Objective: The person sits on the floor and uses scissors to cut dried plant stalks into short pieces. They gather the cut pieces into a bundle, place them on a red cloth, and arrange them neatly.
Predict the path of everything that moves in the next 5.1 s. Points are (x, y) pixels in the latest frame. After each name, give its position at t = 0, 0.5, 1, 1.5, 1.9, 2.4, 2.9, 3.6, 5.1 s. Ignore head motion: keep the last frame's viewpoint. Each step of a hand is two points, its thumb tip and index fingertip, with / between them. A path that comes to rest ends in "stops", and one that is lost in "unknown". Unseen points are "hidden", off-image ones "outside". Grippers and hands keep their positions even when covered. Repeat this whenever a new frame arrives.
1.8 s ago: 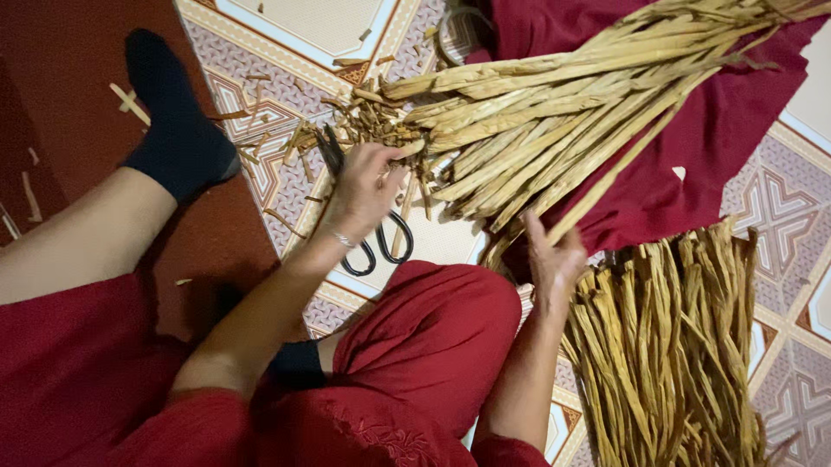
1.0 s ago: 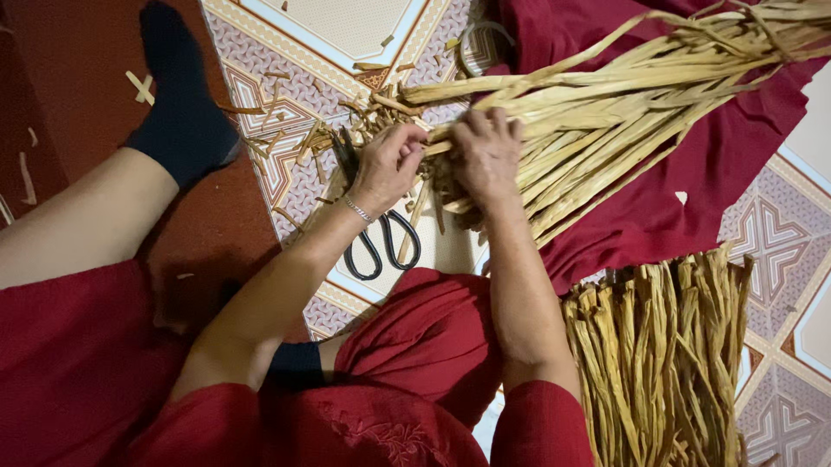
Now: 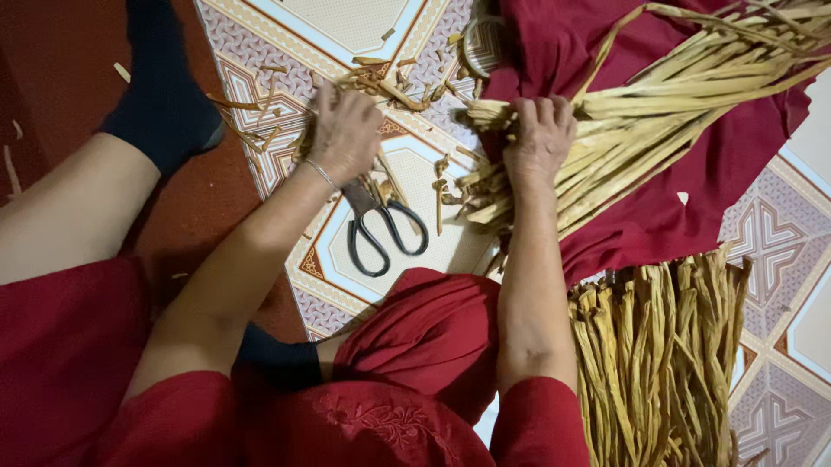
bundle of pale wide dried stalks: (643, 110) (617, 165) (617, 165) (617, 165) (633, 157) (650, 110) (651, 127) (664, 126) (664, 126)
black-handled scissors: (369, 208) (364, 227) (334, 249) (258, 294) (302, 269) stops
roll of tape: (487, 45) (487, 45) (487, 45) (487, 45) (487, 45) (487, 45) (487, 45) (469, 50) outside
pile of short stalk offcuts: (351, 97) (311, 138) stops
left hand: (373, 133)/(372, 126) (366, 191)/(362, 189) (265, 223)/(265, 221) (351, 265)/(352, 259) (477, 156)/(477, 150) (513, 101)/(508, 97) (461, 130)/(456, 112) (501, 90)/(488, 80) (386, 40)/(391, 35)
right hand: (519, 133)/(513, 100) (379, 223)/(389, 205) (335, 254)/(362, 223) (294, 311)/(304, 291) (499, 177)/(507, 173) (562, 103)/(580, 96) (562, 102)/(576, 92) (534, 242)/(546, 239) (514, 253)/(545, 241)

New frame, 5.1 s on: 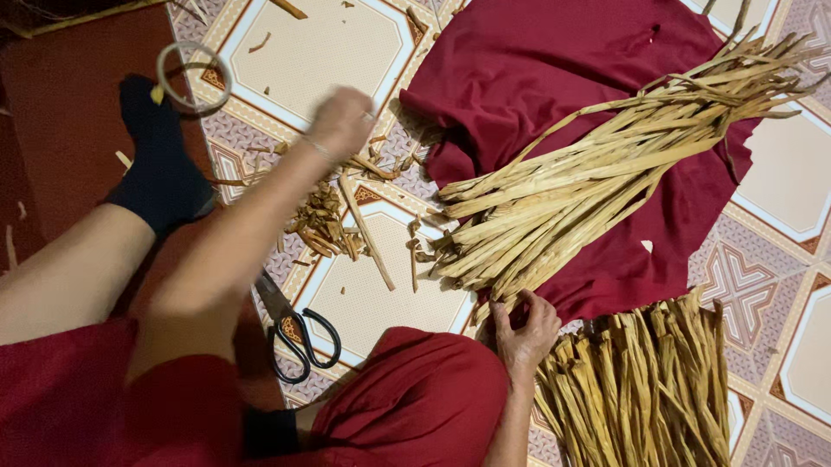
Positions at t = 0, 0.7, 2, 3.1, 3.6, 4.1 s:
bundle of pale wide dried stalks: (591, 169) (591, 169) (599, 199) (657, 165) (684, 148) (661, 169)
red cloth: (571, 97) (571, 97) (571, 97) (595, 202) (614, 197) (601, 208)
roll of tape: (193, 78) (198, 97) stops
pile of short stalk offcuts: (318, 214) (310, 195) (282, 205) (282, 205) (282, 205) (277, 193)
left hand: (361, 117)/(367, 113) (365, 166)/(369, 164) (515, 200)/(501, 191) (477, 283)/(490, 246) (493, 268)/(513, 252) (319, 238)/(312, 241)
right hand: (495, 306)/(524, 293) (496, 309)/(525, 296) (450, 285)/(462, 236) (670, 219)/(671, 203) (712, 229)/(718, 221) (669, 224)/(676, 209)

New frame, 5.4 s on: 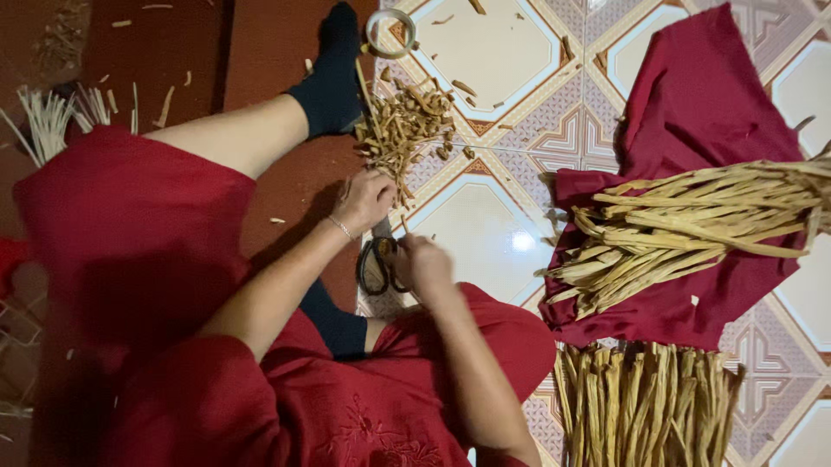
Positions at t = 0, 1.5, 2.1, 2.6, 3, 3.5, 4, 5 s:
black-handled scissors: (382, 246) (525, 306) (546, 328) (549, 308) (539, 302) (543, 303) (539, 292) (551, 321)
left hand: (393, 186)/(393, 190) (242, 305)/(242, 298) (253, 310)/(253, 301) (249, 299)/(247, 286) (238, 299)/(233, 287) (252, 267)/(253, 256) (259, 291)/(264, 281) (341, 285)/(349, 276)
right hand: (399, 255)/(411, 239) (523, 292)/(518, 275) (545, 311)/(536, 298) (550, 297)/(538, 283) (543, 290)/(533, 277) (548, 294)/(538, 282) (544, 282)/(532, 271) (540, 300)/(535, 292)

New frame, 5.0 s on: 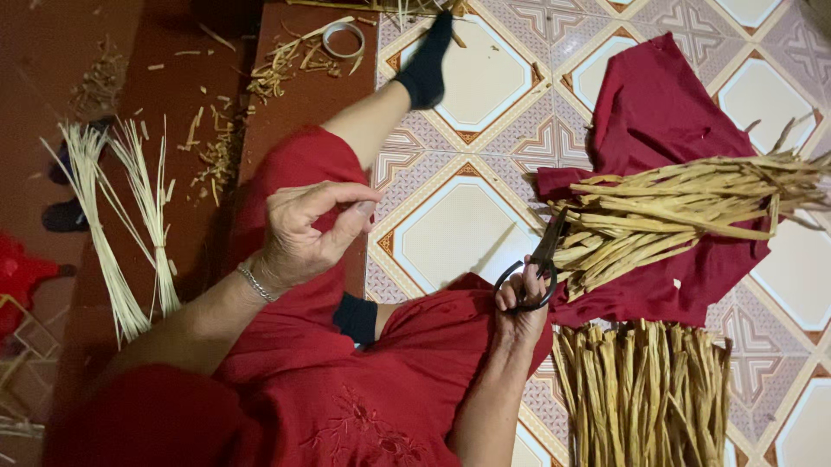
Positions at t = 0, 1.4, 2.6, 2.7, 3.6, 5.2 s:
black-handled scissors: (540, 262) (519, 217) (508, 233) (506, 237) (396, 244) (408, 267)
red cloth: (662, 143) (662, 143) (662, 143) (662, 143) (662, 143) (467, 147)
roll of tape: (343, 40) outside (328, 66) (348, 88) (357, 163) hidden
left hand: (364, 204)/(371, 196) outside (317, 57)/(319, 43) (339, 82)/(341, 68) (393, 183)/(401, 187) (345, 22)/(360, 12)
right hand: (534, 267)/(529, 262) (516, 235)/(514, 228) (500, 241)/(504, 243) (498, 244)/(503, 249) (393, 261)/(405, 245) (447, 230)/(452, 223)

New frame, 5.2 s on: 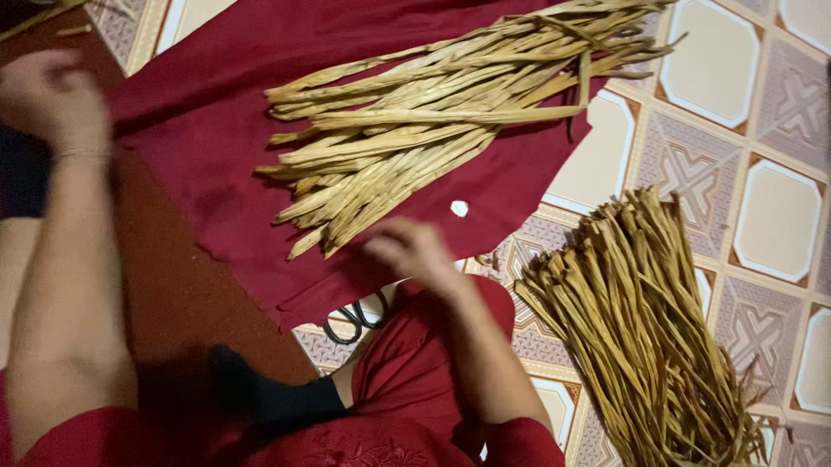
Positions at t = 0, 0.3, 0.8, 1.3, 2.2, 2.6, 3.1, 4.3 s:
red cloth: (338, 143) (341, 123) stops
left hand: (62, 66)/(70, 39) (369, 125)/(356, 86) (401, 241)/(394, 195) (401, 108)/(395, 108) (331, 135)/(325, 128) (300, 185)/(285, 158) (335, 220)/(339, 212) (356, 173)/(346, 164)
right hand: (373, 250)/(373, 234) (437, 215)/(448, 200) (435, 176)/(437, 186) (438, 184)/(434, 182) (433, 186)/(435, 184) (432, 187)/(435, 187) (460, 169)/(459, 188) (399, 194)/(404, 178)

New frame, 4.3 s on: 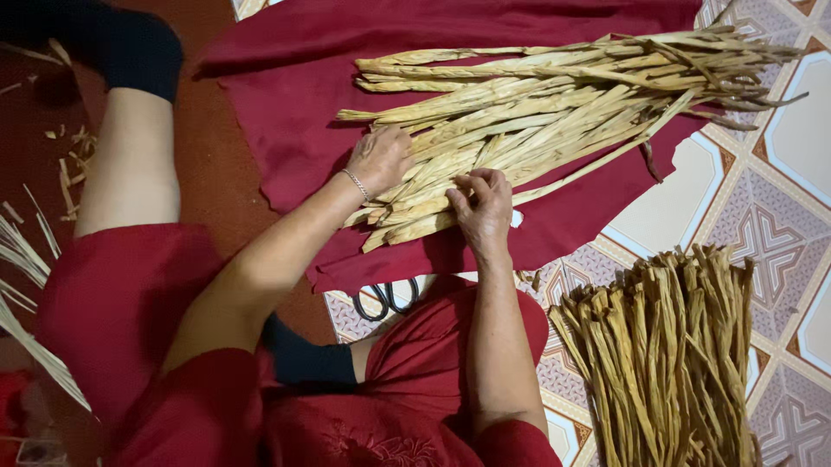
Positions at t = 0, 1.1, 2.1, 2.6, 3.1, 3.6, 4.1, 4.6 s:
bundle of pale wide dried stalks: (532, 123) (526, 113) (535, 117) (527, 126) (507, 133) (498, 134) (471, 135) (473, 136)
bundle of darker thin dried stalks: (623, 376) (623, 376) (623, 376) (623, 376) (623, 376) (623, 376) (623, 376) outside
left hand: (412, 162)/(404, 152) (387, 128)/(378, 97) (402, 89)/(399, 45) (356, 108)/(368, 94) (336, 137)/(327, 131) (434, 253)/(457, 181) (407, 219)/(437, 175) (403, 225)/(429, 170)
right hand: (450, 194)/(459, 179) (459, 186)/(467, 181) (455, 186)/(463, 177) (450, 193)/(458, 184) (463, 192)/(471, 180) (509, 188)/(527, 183) (543, 286)/(634, 286) (543, 398)/(622, 385)

